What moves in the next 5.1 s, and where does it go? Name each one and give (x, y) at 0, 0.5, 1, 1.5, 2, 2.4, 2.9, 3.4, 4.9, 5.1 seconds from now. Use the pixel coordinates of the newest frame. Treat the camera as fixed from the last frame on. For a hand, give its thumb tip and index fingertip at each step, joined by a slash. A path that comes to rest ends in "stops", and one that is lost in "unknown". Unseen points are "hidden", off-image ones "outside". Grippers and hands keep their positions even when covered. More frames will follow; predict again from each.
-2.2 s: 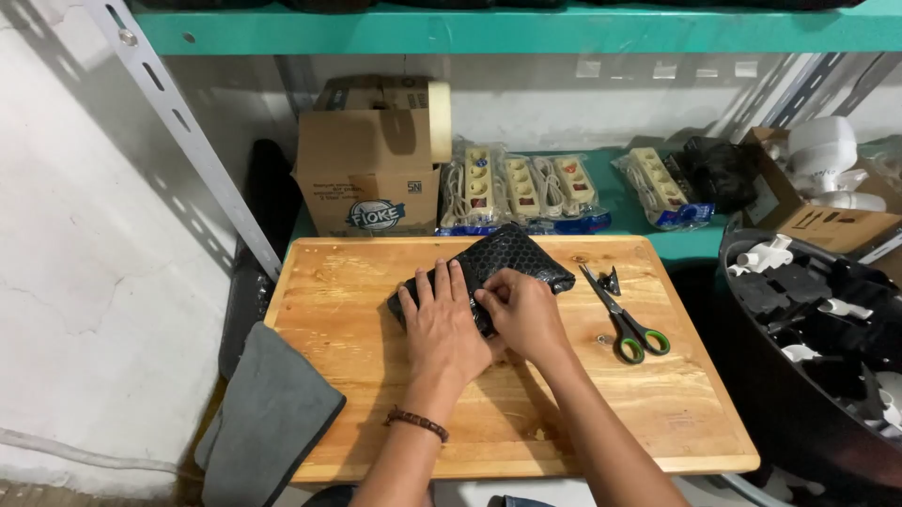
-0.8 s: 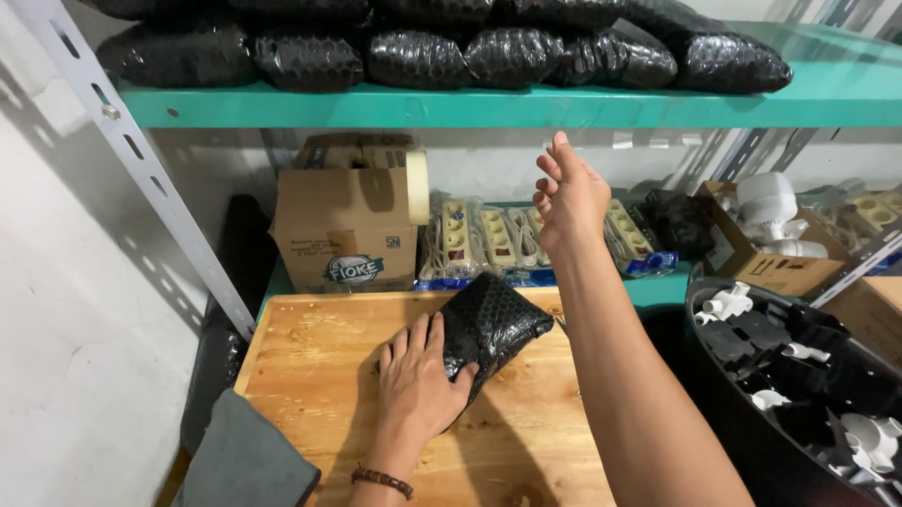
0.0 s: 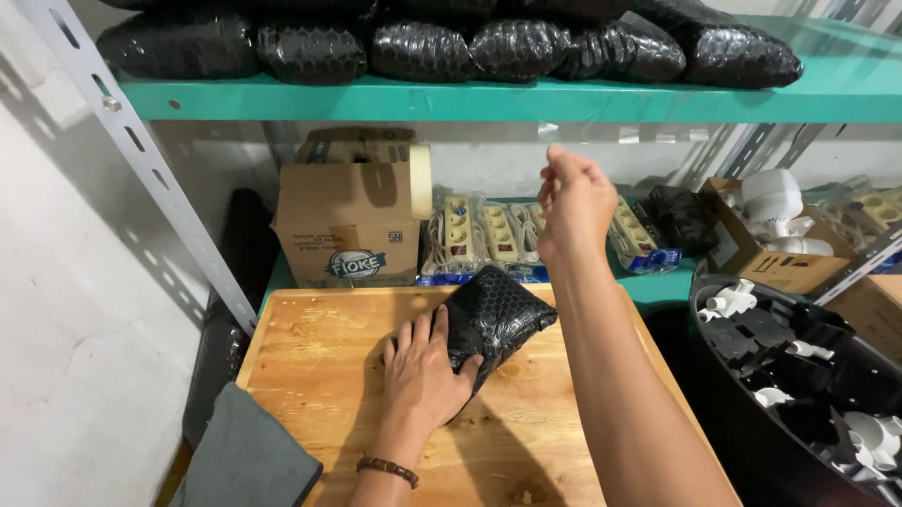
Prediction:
clear tape strip: (548, 134) (473, 302) (466, 322) (463, 326) (463, 328) (463, 332) (466, 333) (465, 335) hidden hidden
right hand: (551, 150)/(555, 163) (482, 299)/(499, 308) (471, 317)/(491, 323) (470, 323)/(490, 319) (468, 328)/(490, 319) (471, 333)/(492, 320) (474, 336)/(503, 304) (465, 343)/(502, 306) (519, 300)/(528, 291) (487, 338)/(524, 288)

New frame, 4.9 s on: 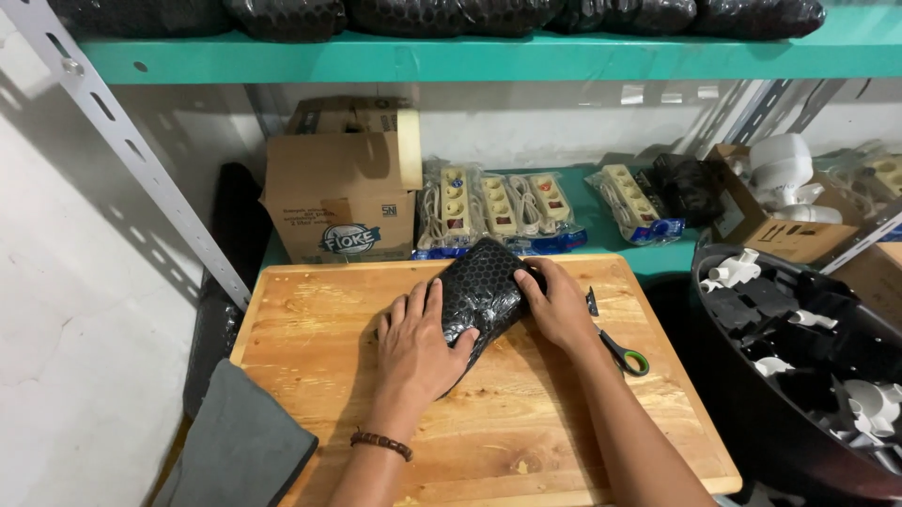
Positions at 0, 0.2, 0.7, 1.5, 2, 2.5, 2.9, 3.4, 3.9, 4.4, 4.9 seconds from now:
black bubble-wrapped package: (474, 304) (473, 303) (471, 305) (471, 305) (472, 306) (469, 309) (461, 314) (455, 320) (467, 310) (480, 307) (481, 310)
left hand: (475, 334)/(436, 285) (475, 334)/(435, 285) (475, 335)/(437, 283) (477, 333)/(435, 285) (480, 333)/(431, 288) (432, 311)/(433, 294) (444, 312)/(420, 306) (439, 314)/(408, 309) (443, 311)/(430, 293) (454, 304)/(449, 291) (456, 307)/(447, 292)
right hand: (515, 270)/(525, 261) (481, 308)/(520, 258) (482, 316)/(519, 259) (485, 304)/(518, 257) (522, 270)/(545, 255) (481, 326)/(523, 257) (477, 322)/(524, 248) (481, 330)/(519, 247) (494, 302)/(527, 234) (591, 103)/(598, 103) (593, 92)/(588, 105)

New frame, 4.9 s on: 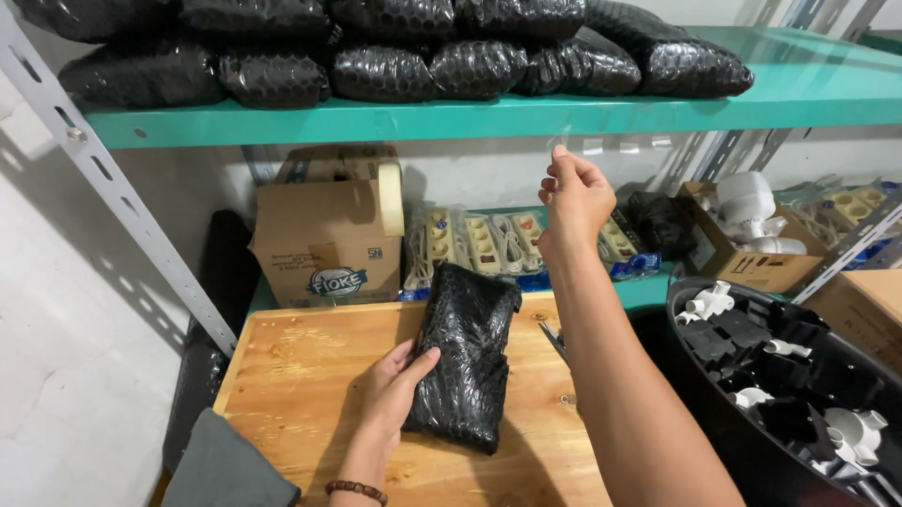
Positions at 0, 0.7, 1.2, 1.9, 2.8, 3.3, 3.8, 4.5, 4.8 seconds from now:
black bubble-wrapped package: (464, 356) (464, 359) (459, 370) stops
clear tape strip: (560, 139) (530, 194) (442, 346) (441, 351) (443, 354) (448, 347) (453, 339) (448, 348) (448, 345)
right hand: (559, 150)/(555, 161) (530, 198)/(533, 215) (444, 337)/(468, 333) (449, 341)/(469, 330) (450, 347)/(469, 329) (451, 342)/(466, 328) (467, 322)/(479, 303) (447, 364)/(470, 297) (451, 347)/(474, 292)

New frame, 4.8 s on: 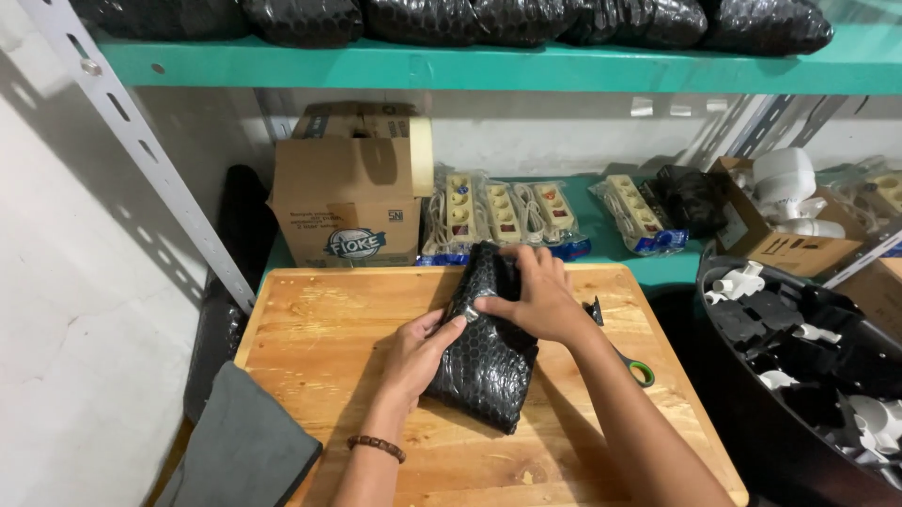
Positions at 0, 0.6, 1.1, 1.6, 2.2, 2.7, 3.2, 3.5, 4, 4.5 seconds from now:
black bubble-wrapped package: (486, 338) (484, 325) (482, 319) (475, 322) (469, 319) (469, 318) (471, 320) (470, 319) (474, 324) (476, 326)
left hand: (477, 320)/(464, 311) (463, 314)/(453, 303) (459, 313)/(445, 300) (443, 307)/(416, 310) (432, 311)/(408, 310) (432, 313)/(409, 311) (435, 312)/(416, 309) (422, 309)/(409, 311) (428, 316)/(418, 305) (448, 321)/(445, 312)
right hand: (475, 311)/(500, 257) (529, 276)/(549, 272) (491, 313)/(507, 289) (498, 309)/(495, 282) (503, 327)/(501, 276) (506, 325)/(510, 276) (508, 317)/(507, 276) stops

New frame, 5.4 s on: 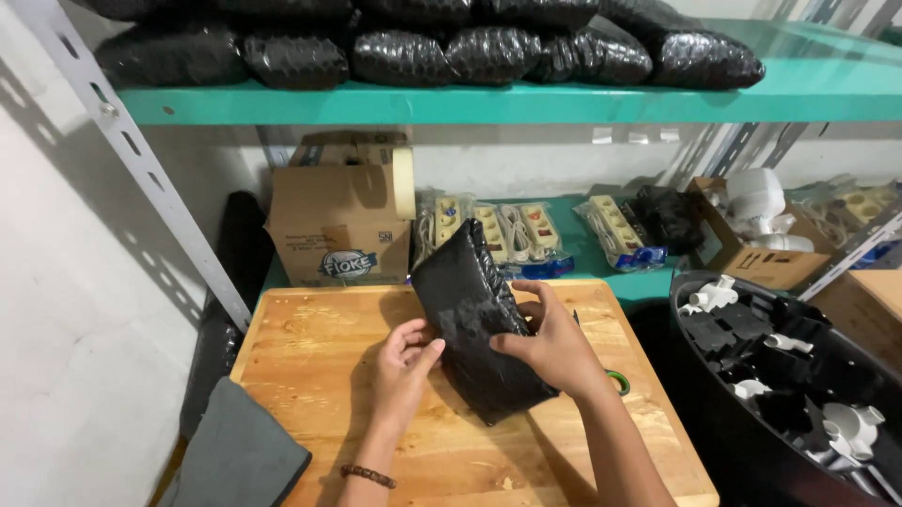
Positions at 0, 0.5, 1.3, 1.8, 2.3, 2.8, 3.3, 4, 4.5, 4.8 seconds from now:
black bubble-wrapped package: (476, 324) (449, 371) (457, 417) (452, 401) (474, 365) (640, 202) outside outside outside outside
left hand: (437, 340)/(424, 323) (402, 336)/(385, 338) (365, 396)/(375, 391) (356, 396)/(357, 377) (368, 308)/(372, 295) (742, 369)/(593, 215) outside (648, 15)/outside (622, 26)/outside (616, 27)/outside
right hand: (492, 340)/(509, 287) (504, 423)/(481, 358) (533, 402)/(528, 391) (552, 379)/(552, 356) (582, 398)/(557, 340) (787, 279)/(751, 254) outside outside outside (692, 7)/outside

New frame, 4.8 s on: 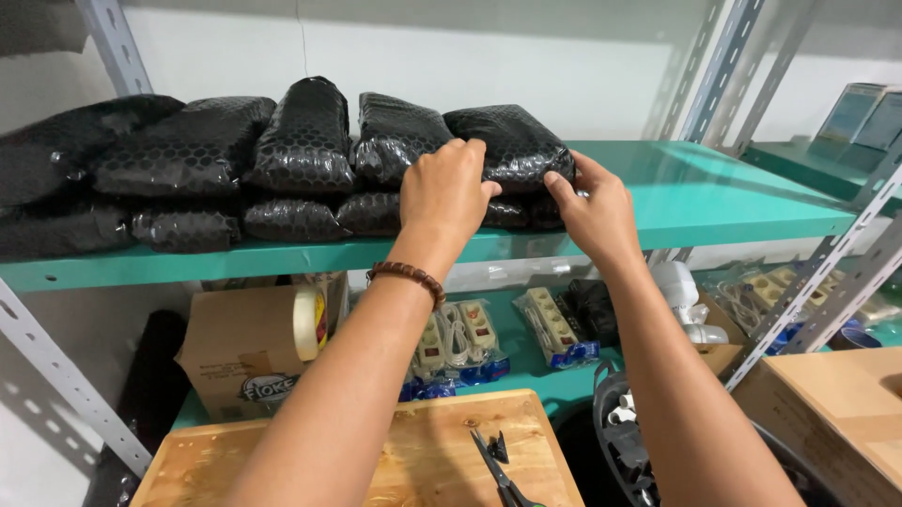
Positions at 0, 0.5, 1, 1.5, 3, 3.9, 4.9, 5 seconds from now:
black bubble-wrapped package: (510, 145) (507, 142) (464, 153) stops
black bubble wrap sheet: outside outside outside outside (66, 497) outside outside outside
left hand: (488, 190)/(476, 156) (489, 201)/(480, 158) (439, 346)/(449, 322) outside outside outside outside outside
right hand: (549, 176)/(562, 153) (546, 176)/(576, 162) (455, 322)/(451, 314) outside outside outside outside outside

